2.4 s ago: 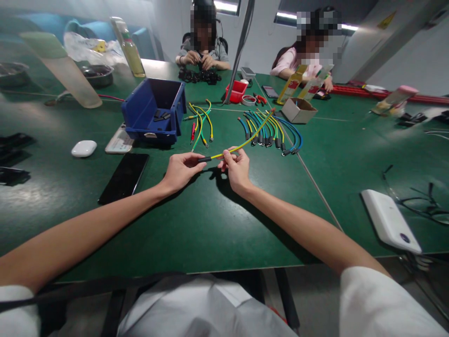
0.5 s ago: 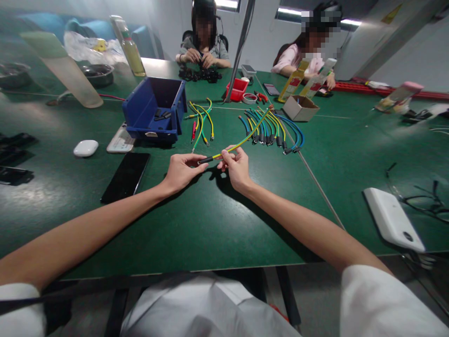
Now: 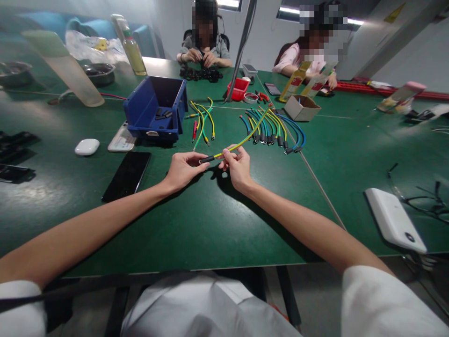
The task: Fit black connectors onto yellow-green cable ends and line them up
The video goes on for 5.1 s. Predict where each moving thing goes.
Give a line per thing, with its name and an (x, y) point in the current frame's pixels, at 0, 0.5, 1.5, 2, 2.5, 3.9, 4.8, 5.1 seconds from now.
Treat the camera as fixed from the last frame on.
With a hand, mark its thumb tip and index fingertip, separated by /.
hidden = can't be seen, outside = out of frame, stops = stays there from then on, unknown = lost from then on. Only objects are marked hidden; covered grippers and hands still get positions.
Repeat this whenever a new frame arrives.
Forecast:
yellow-green cable: (244, 141) (243, 140) (241, 134) (242, 133) (237, 135) (229, 131) (231, 131) (239, 127)
black connector sleeve: (207, 159) (209, 160) (218, 167) (217, 166) (218, 167) (217, 170) (220, 171) (227, 164)
left hand: (211, 166)/(209, 160) (208, 168)/(212, 160) (214, 180)/(221, 174) (215, 175)/(219, 173) (216, 169)/(219, 172) (220, 175)/(215, 175) (219, 177)/(216, 176) (217, 177)/(218, 176)
right hand: (224, 149)/(228, 151) (225, 147)/(231, 150) (226, 145)/(233, 150) (225, 146)/(232, 150) (225, 145)/(230, 149) (221, 150)/(218, 142) (223, 150)/(228, 143) (230, 142)/(234, 136)

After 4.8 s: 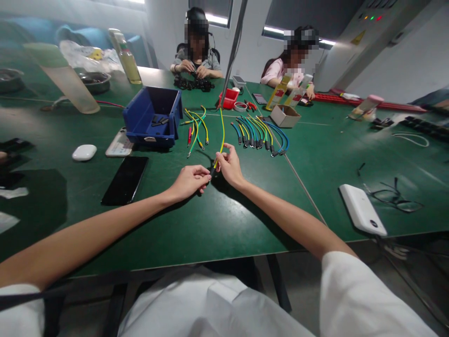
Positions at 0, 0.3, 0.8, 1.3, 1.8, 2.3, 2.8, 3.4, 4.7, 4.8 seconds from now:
yellow-green cable: (223, 137) (230, 133) (261, 112) (287, 121) (294, 131) (292, 137) (289, 136) (285, 135) (280, 134) (279, 134)
black connector sleeve: (214, 172) (220, 166) (254, 146) (281, 148) (293, 155) hidden hidden hidden (273, 151) (272, 151)
right hand: (217, 153)/(221, 147) (222, 146)/(227, 141) (257, 126)/(260, 120) (287, 130)/(288, 124) (297, 141)/(298, 138) (295, 149)/(297, 146) (293, 147)/(294, 145) (291, 148)/(292, 145) (279, 143)/(283, 141) (280, 142)/(284, 140)

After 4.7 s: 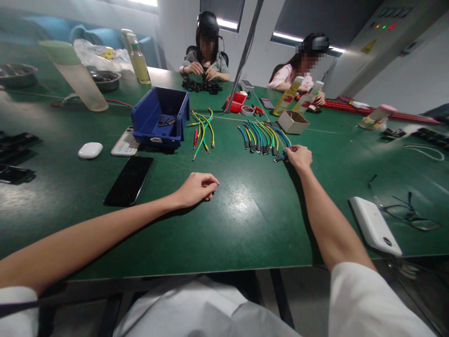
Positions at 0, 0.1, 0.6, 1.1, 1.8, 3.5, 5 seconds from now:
left hand: (218, 187)/(219, 189) (218, 187)/(219, 188) (211, 171)/(211, 169) (166, 120)/(169, 117) unknown
right hand: (287, 149)/(291, 148) (288, 149)/(291, 147) (292, 132)/(287, 133) (236, 152)/(235, 153) (234, 155)/(233, 156) (222, 152)/(221, 154) (214, 141)/(216, 146)

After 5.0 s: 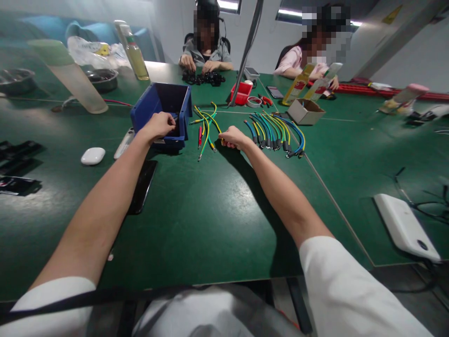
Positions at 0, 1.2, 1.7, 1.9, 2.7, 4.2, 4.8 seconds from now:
yellow-green cable: (214, 122) (222, 125) (234, 124) (241, 128) (249, 138) (268, 145) (263, 148)
black connector sleeve: hidden hidden hidden hidden hidden (211, 163) (214, 173)
left hand: (174, 129)/(175, 128) (176, 131)/(178, 128) (176, 133)/(178, 130) (175, 133)/(178, 129) (187, 132)/(176, 128) (217, 166)/(214, 160) (219, 178)/(218, 172)
right hand: (220, 139)/(223, 144) (217, 143)/(221, 145) (224, 148)/(228, 150) (224, 156)/(229, 158) (227, 163)/(230, 166) (242, 157)/(244, 160) (240, 156)/(244, 161)

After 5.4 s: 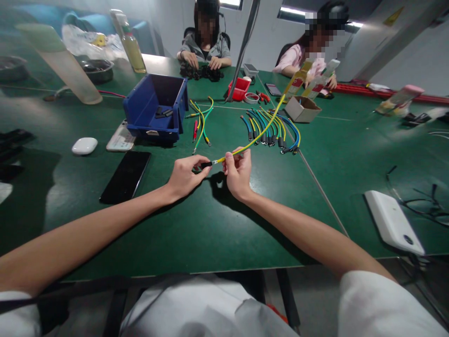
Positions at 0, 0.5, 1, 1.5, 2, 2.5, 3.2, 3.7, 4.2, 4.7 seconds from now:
yellow-green cable: (265, 132) (265, 130) (264, 131) (263, 132) (264, 131) (265, 130) (262, 131) (261, 131) (255, 131) (257, 131)

